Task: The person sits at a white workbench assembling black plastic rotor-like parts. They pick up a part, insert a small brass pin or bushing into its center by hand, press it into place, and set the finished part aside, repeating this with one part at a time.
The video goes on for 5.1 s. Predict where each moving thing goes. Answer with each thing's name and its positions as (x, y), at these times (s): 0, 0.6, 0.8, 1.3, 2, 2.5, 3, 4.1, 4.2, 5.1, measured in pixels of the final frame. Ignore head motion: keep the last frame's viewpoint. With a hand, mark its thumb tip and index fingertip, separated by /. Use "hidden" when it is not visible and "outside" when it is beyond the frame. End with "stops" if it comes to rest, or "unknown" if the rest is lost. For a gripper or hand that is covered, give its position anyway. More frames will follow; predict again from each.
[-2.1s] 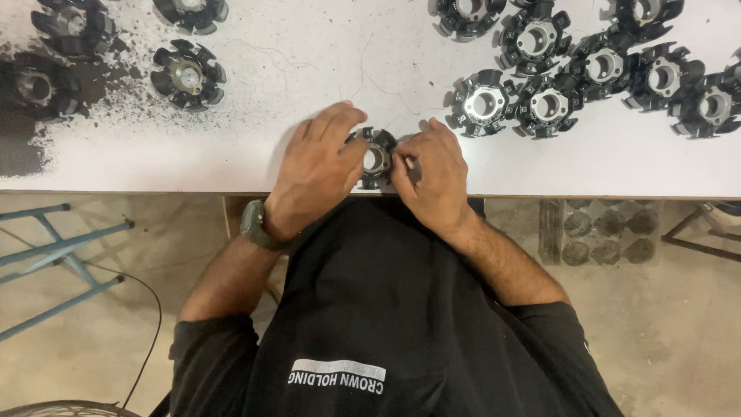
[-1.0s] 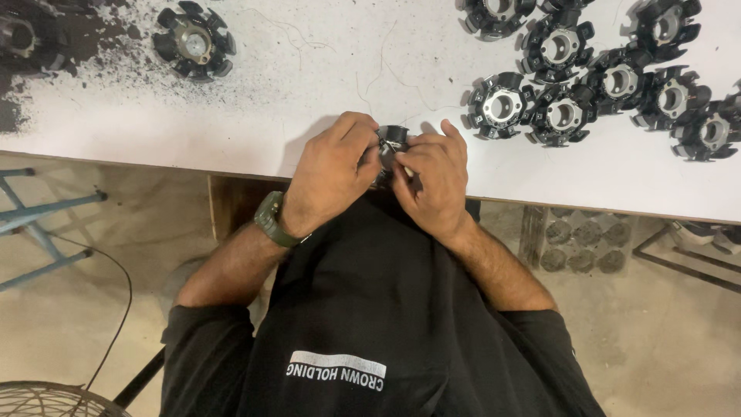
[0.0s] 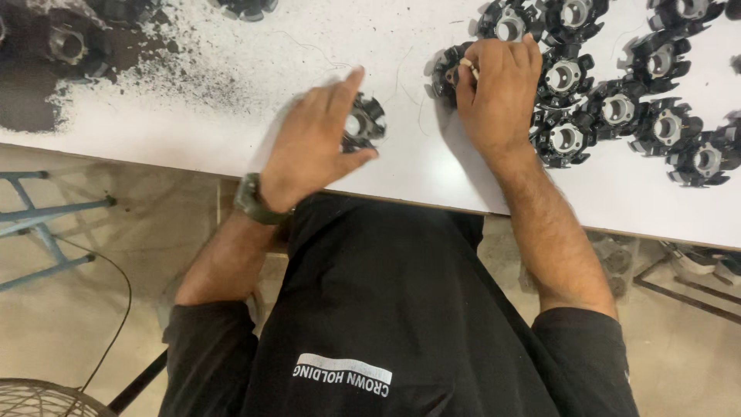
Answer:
small blade with taped grip: (468, 64) (426, 177) (421, 178) (412, 181) (408, 185) (417, 178) (409, 196) (450, 141) (457, 119) (424, 192)
black rotor with metal hub: (461, 74) (466, 102) stops
black rotor with metal hub: (355, 123) (397, 159) (393, 161) (387, 167) (381, 171) (383, 173) (389, 184) (437, 145) (447, 127) (455, 118)
black rotor with metal hub: (245, 5) (245, 5) (245, 5) (245, 5) (245, 5) (245, 5) hidden hidden hidden (409, 202)
left hand: (373, 166)/(355, 69) (395, 163)/(394, 150) (390, 165)/(391, 154) (388, 169)/(384, 163) (381, 170)/(376, 156) (370, 166)/(374, 157) (377, 175)/(375, 167) unknown
right hand: (465, 65)/(468, 57) (420, 174)/(427, 163) (413, 175)/(415, 165) (403, 179)/(409, 170) (402, 181)/(404, 175) (408, 174)/(413, 167) (400, 189)/(403, 183) (443, 139)/(446, 133) (454, 119)/(456, 111) (417, 188)/(423, 182)

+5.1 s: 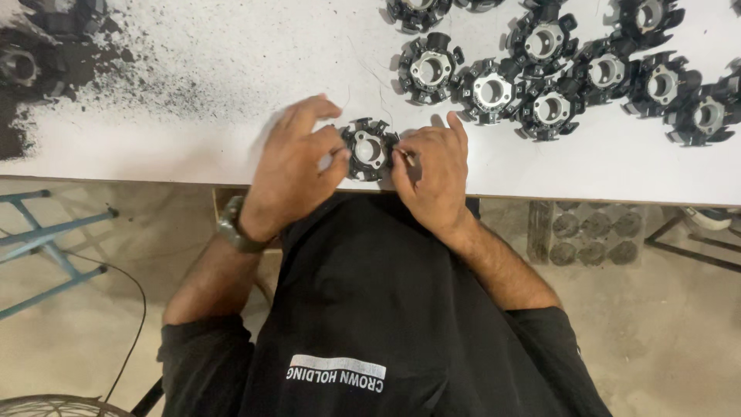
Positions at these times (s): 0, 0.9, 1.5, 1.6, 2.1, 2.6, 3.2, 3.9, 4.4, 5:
small blade with taped grip: (406, 156) (402, 167) (402, 170) (401, 171) (410, 161) (404, 157) (394, 171) hidden hidden (472, 141)
black rotor with metal hub: (417, 6) (417, 6) (417, 6) (417, 6) (417, 6) (417, 6) (417, 6) (417, 6) (417, 6) outside
black rotor with metal hub: (430, 70) (430, 70) (430, 70) (430, 70) (430, 70) (430, 70) (430, 70) (430, 70) (430, 70) (450, 80)
black rotor with metal hub: (367, 149) (369, 149) (369, 149) (369, 150) (369, 153) (368, 153) (371, 161) (376, 161) (345, 74) (405, 40)
black rotor with metal hub: (491, 90) (491, 90) (491, 90) (491, 90) (491, 90) (491, 90) (491, 90) (491, 90) (491, 90) (513, 99)
black rotor with metal hub: (661, 85) (661, 85) (661, 85) (661, 85) (661, 85) (661, 85) (661, 85) (661, 85) (661, 85) (686, 85)
black rotor with metal hub: (707, 116) (707, 116) (707, 116) (707, 116) (707, 116) (707, 116) (707, 116) (707, 116) (707, 116) (730, 122)
left hand: (345, 155)/(337, 152) (370, 156)/(367, 146) (370, 152)/(365, 149) (369, 152)/(366, 149) (368, 149)/(359, 130) (362, 153)/(363, 141) (359, 153)/(358, 144) (366, 162)/(363, 144) (373, 120)/(360, 45) (477, 132)/(507, 28)
right hand: (399, 154)/(403, 145) (393, 162)/(395, 152) (392, 164)/(395, 156) (390, 164)/(392, 155) (397, 157)/(403, 149) (392, 153)/(397, 144) (385, 167)/(387, 158) (385, 163)/(387, 151) (460, 164)/(467, 154) (568, 130)/(647, 68)

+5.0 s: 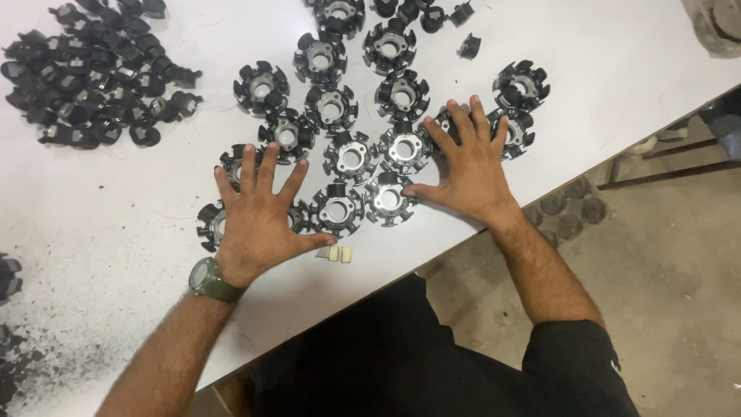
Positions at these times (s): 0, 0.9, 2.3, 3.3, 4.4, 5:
small blade with taped grip: (333, 253) (333, 253) hidden (389, 211) (302, 267) (339, 235)
black rotor with metal hub: (222, 226) (405, 57) hidden hidden hidden hidden
black rotor with metal hub: (337, 211) (512, 64) hidden hidden hidden hidden
black rotor with metal hub: (389, 199) (560, 54) hidden hidden hidden hidden
black rotor with metal hub: (404, 148) (571, 4) hidden hidden hidden hidden
black rotor with metal hub: (454, 127) (619, 5) hidden hidden hidden hidden
black rotor with metal hub: (509, 131) (675, 11) hidden hidden hidden hidden
black rotor with metal hub: (350, 159) (522, 15) hidden hidden hidden hidden
black rotor with metal hub: (286, 136) outside hidden hidden hidden hidden
black rotor with metal hub: (402, 97) outside hidden hidden hidden hidden
black rotor with metal hub: (330, 108) outside hidden hidden hidden hidden
black rotor with metal hub: (521, 87) outside hidden hidden hidden hidden
black rotor with metal hub: (262, 89) (262, 89) (498, 26) hidden hidden hidden
black rotor with metal hub: (320, 60) (320, 60) outside hidden hidden hidden
black rotor with metal hub: outside outside outside outside outside (228, 291)
black rotor with metal hub: outside outside outside outside outside (58, 288)
left hand: (333, 244)/(303, 163) (507, 87)/(494, 6) (519, 47)/outside (273, 392)/(262, 336) outside (258, 302)/(274, 233)
right hand: (407, 197)/(429, 123) (558, 31)/outside (496, 10)/outside (376, 221)/(385, 212) (291, 281)/(305, 276) (333, 251)/(338, 234)

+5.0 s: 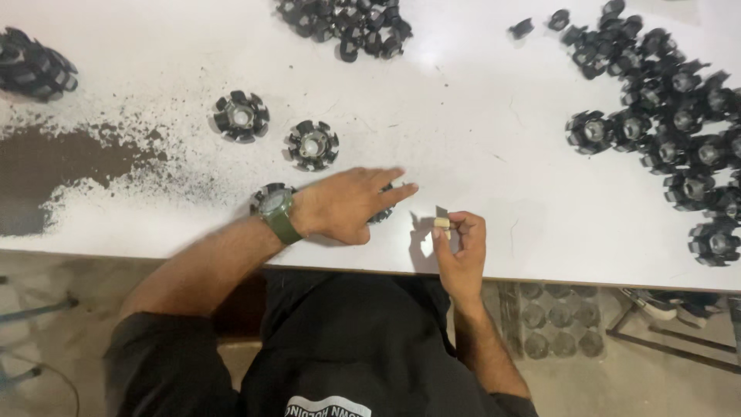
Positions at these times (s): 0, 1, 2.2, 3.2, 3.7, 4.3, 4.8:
small blade with taped grip: (442, 220) (411, 212) (409, 260) (410, 258) (407, 258) (416, 251) (411, 248)
black rotor with metal hub: (373, 202) (379, 237) (385, 242) stops
left hand: (363, 228)/(416, 184) (354, 239)/(349, 236) (388, 242)/(387, 233) (386, 242)/(382, 237) (385, 240)/(383, 233) (383, 236)/(380, 224) (377, 233)/(378, 226)
right hand: (437, 228)/(449, 217) (402, 235)/(406, 220) (402, 253)/(408, 246) (400, 252)/(406, 245) (401, 252)/(404, 245) (404, 247)/(411, 240) (402, 245)/(409, 236)

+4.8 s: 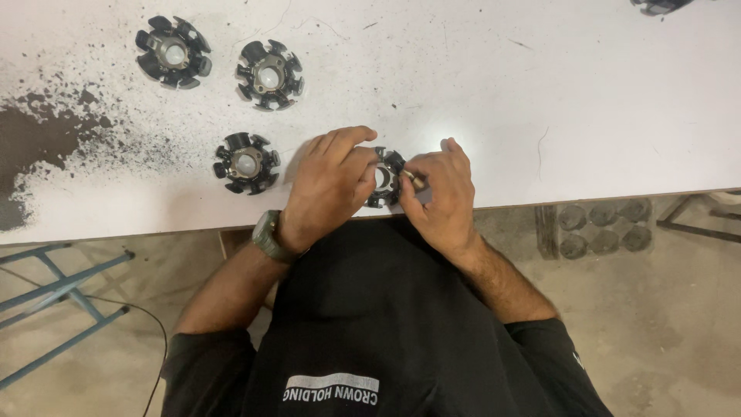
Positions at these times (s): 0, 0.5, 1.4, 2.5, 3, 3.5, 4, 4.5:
small blade with taped grip: (415, 180) (405, 195) (422, 181) (402, 187) (397, 198) (393, 195) (397, 197) (393, 202)
black rotor with metal hub: (381, 177) (384, 181) (398, 177) (521, 126) stops
black rotor with metal hub: (245, 163) (245, 163) (245, 163) (360, 182) stops
left hand: (371, 168)/(370, 160) (373, 170)/(371, 161) (357, 183)/(341, 166) (348, 187)/(338, 184) (365, 191)/(363, 175) (363, 191)/(358, 182) (368, 184)/(356, 183) (363, 184)/(359, 180)
right hand: (404, 178)/(410, 167) (397, 190)/(401, 185) (416, 176)/(418, 169) (391, 180)/(394, 175) (388, 192)/(392, 183) (383, 191)/(385, 181) (386, 193)/(390, 184) (384, 196)/(386, 189)

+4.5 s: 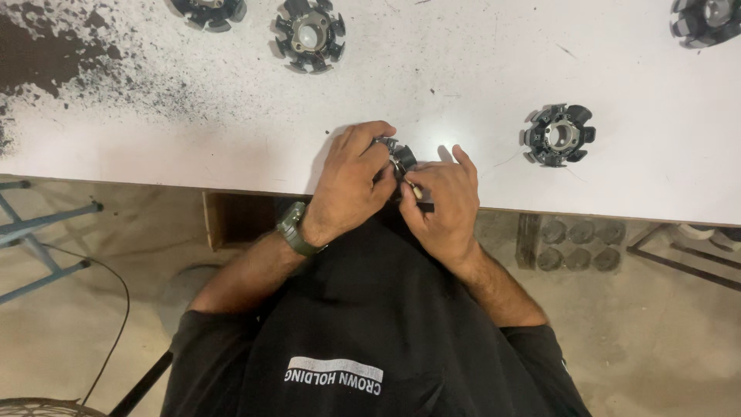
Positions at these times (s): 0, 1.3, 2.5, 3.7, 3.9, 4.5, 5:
small blade with taped grip: (416, 191) (428, 177) (419, 195) outside (725, 103) (465, 158) (426, 172)
black rotor with metal hub: (558, 136) (558, 136) (558, 136) outside hidden hidden hidden
black rotor with metal hub: (388, 167) (391, 173) (395, 177) outside hidden hidden hidden
black rotor with metal hub: (308, 35) (308, 35) (308, 35) (308, 35) (308, 35) (354, 85) (387, 160)
left hand: (388, 169)/(384, 163) (385, 166)/(388, 149) (384, 175)/(383, 166) (276, 171)/(276, 168) (209, 191)/(203, 177) (365, 111)/(351, 31) (384, 165)/(383, 151)
right hand: (406, 184)/(412, 177) (417, 172)/(425, 165) (407, 186)/(413, 180) outside (716, 101)/(736, 101) (460, 163)/(472, 152) (416, 164)/(423, 156)

